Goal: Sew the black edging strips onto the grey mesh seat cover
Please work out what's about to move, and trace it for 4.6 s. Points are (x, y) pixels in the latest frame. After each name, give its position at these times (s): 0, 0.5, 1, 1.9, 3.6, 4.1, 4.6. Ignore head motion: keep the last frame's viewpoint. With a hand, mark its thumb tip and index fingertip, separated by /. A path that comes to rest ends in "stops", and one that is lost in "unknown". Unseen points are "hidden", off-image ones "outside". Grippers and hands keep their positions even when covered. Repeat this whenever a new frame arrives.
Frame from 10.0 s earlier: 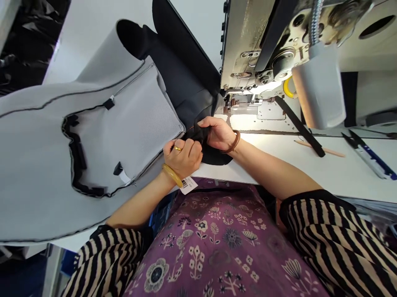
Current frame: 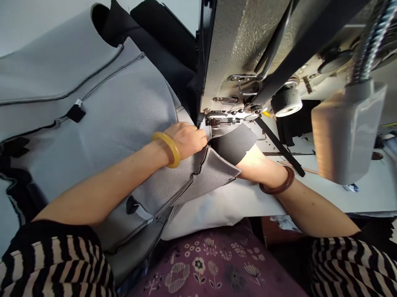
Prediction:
grey mesh seat cover with black panels: (112, 132) (116, 119) (115, 123) (116, 111) outside hidden hidden
left hand: (197, 139)/(195, 144) (194, 131)/(195, 135) (192, 136)/(197, 135) (200, 137)/(196, 138) (193, 204)/(193, 175) unknown

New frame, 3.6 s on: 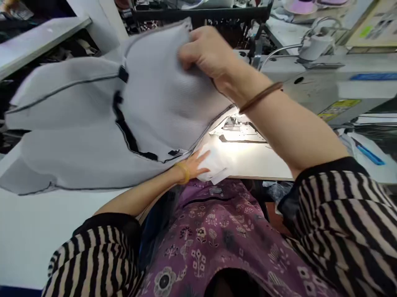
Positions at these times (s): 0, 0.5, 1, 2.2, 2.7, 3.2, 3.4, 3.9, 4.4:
grey mesh seat cover with black panels: (133, 111) (124, 111) (152, 112) (169, 116) (170, 116) (168, 113) (170, 113) (167, 116) (167, 114)

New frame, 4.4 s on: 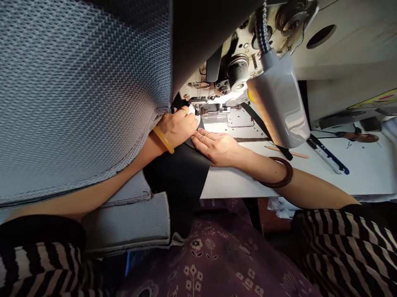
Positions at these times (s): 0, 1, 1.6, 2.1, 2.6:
grey mesh seat cover with black panels: (87, 111) (86, 113) (60, 125) (57, 116) (77, 131)
left hand: (189, 120)/(188, 127) (185, 123)/(187, 126) (180, 114)/(167, 114) (185, 143)/(177, 144) (186, 129)/(195, 127)

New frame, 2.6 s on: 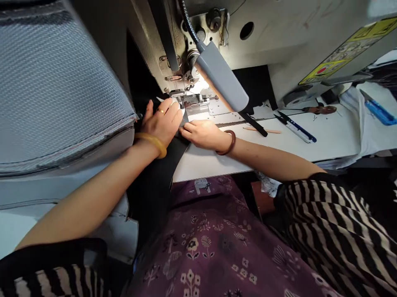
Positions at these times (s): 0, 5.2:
grey mesh seat cover with black panels: (78, 128) (63, 128)
left hand: (172, 120)/(181, 119) (190, 119)/(189, 114)

